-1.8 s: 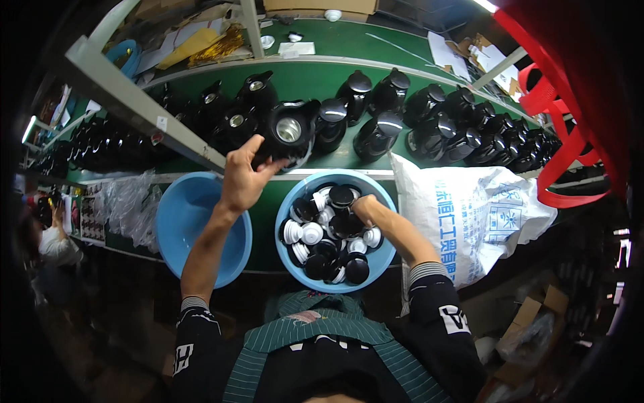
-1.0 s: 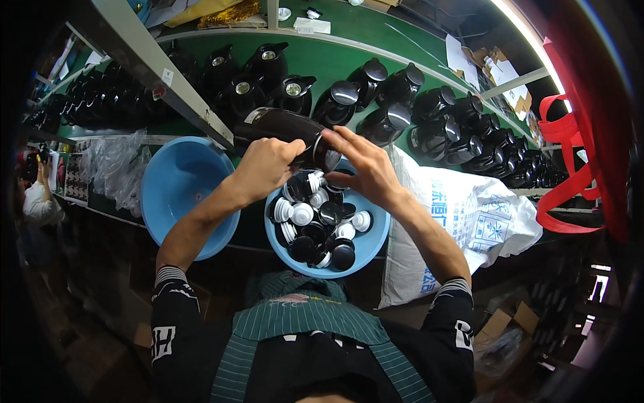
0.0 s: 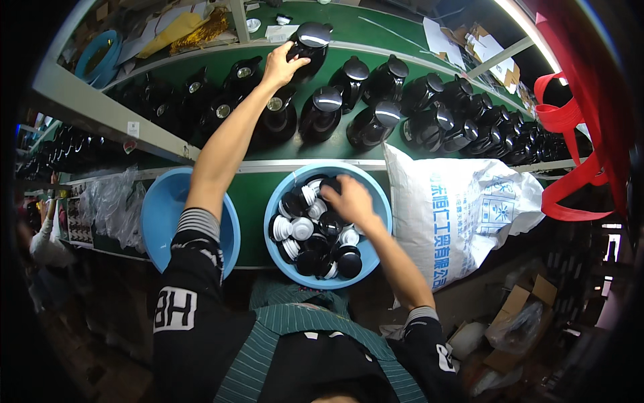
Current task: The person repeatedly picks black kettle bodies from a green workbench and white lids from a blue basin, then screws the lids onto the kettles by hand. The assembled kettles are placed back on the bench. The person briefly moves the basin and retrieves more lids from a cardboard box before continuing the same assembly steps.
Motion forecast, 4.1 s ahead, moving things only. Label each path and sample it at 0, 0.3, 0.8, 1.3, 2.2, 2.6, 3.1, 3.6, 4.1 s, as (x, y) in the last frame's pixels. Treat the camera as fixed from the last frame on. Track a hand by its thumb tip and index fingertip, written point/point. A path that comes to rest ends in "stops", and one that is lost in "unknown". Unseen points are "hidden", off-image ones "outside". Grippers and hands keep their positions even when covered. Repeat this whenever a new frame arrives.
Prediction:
black kettle body: (306, 56) (301, 74) (289, 73) stops
black kettle body: (276, 119) (276, 119) (267, 130) (226, 174) (235, 156) (234, 152) (250, 126) (262, 121) (262, 121)
black and white lid: (314, 35) (303, 53) (295, 53) stops
black and white lid: (331, 189) (335, 190) (308, 134) (288, 154) (306, 151) (308, 152) (287, 108) (283, 99) (283, 99)
black and white lid: hidden hidden hidden hidden hidden hidden hidden (335, 217) (289, 111)
left hand: (307, 58)/(293, 56) (305, 72)/(290, 75) (281, 144)/(265, 140) (271, 176)/(262, 165) (284, 170)/(275, 169) (286, 165)/(285, 168) (288, 133)/(272, 133) (238, 130)/(207, 115) (258, 139)/(241, 134)
right hand: (322, 187)/(335, 174) (318, 198)/(328, 178) (298, 142)/(314, 114) (283, 173)/(288, 123) (314, 172)/(309, 138) (306, 167)/(316, 129) (318, 208)/(328, 188) (336, 236)/(325, 211) (282, 141)/(290, 90)

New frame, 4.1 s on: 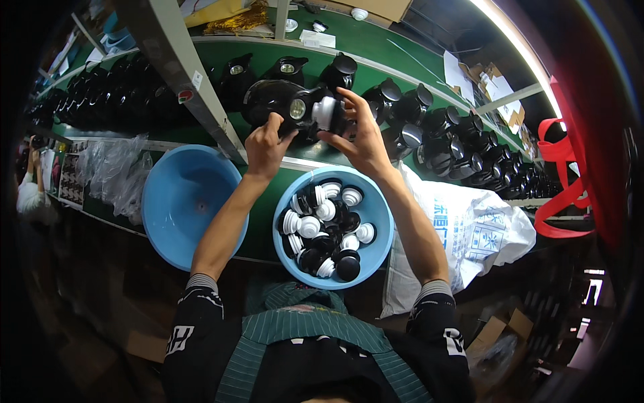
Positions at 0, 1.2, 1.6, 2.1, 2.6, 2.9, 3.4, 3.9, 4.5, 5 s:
black kettle body: (281, 107) (286, 129) (285, 130) (278, 108) (281, 118) stops
black kettle body: (285, 75) (285, 75) (285, 75) (285, 75) (285, 75) (292, 75) (324, 68) (315, 95) (324, 86) (343, 60)
black and white lid: (331, 114) (343, 141) (339, 143) (283, 97) (276, 103) (272, 106) hidden hidden hidden hidden
black and white lid: hidden hidden hidden hidden (332, 192) (354, 189) (370, 88) (360, 125) (374, 115) (364, 114)
left hand: (295, 133)/(282, 123) (306, 149)/(309, 145) (309, 151)/(310, 149) (289, 124)/(268, 117) (295, 88)/(265, 72) (296, 78)/(278, 65) (341, 104)/(334, 90) (328, 135)/(334, 113) (337, 125)/(341, 113) (344, 104)/(345, 103)
right hand: (325, 138)/(343, 95) (340, 143)/(353, 142) (331, 160)/(345, 120) (339, 184)/(344, 183) (321, 184)/(349, 190) (341, 185)/(361, 185) (358, 111)/(391, 73) (366, 142)/(364, 111) (355, 133)/(382, 96) (382, 99)/(361, 111)

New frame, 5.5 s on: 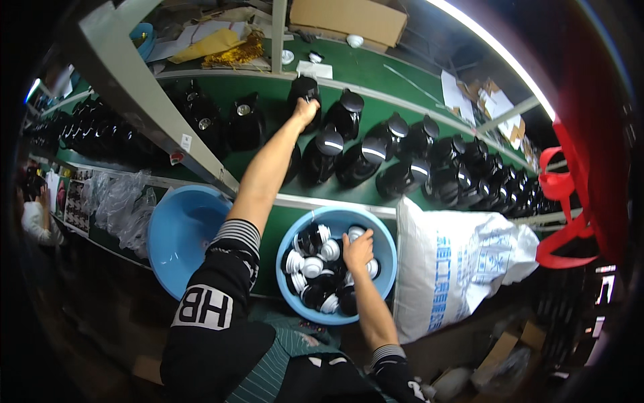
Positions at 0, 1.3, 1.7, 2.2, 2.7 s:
black kettle body: (304, 103) (262, 101) (262, 101) hidden hidden
black kettle body: (245, 124) (252, 130) (228, 127) (223, 91) (222, 92)
black and white lid: (307, 87) (285, 87) (285, 87) hidden hidden
black and white lid: (355, 236) (263, 127) (238, 123) (258, 103) (258, 111)
left hand: (318, 103)/(307, 100) (267, 138)/(255, 131) (260, 149)/(254, 138) (255, 116)/(255, 115) (256, 122)/(255, 120)
right hand: (346, 234)/(369, 232) (286, 147)/(296, 126) (276, 136)/(259, 109) (289, 111)/(304, 92) (280, 108)/(300, 104)

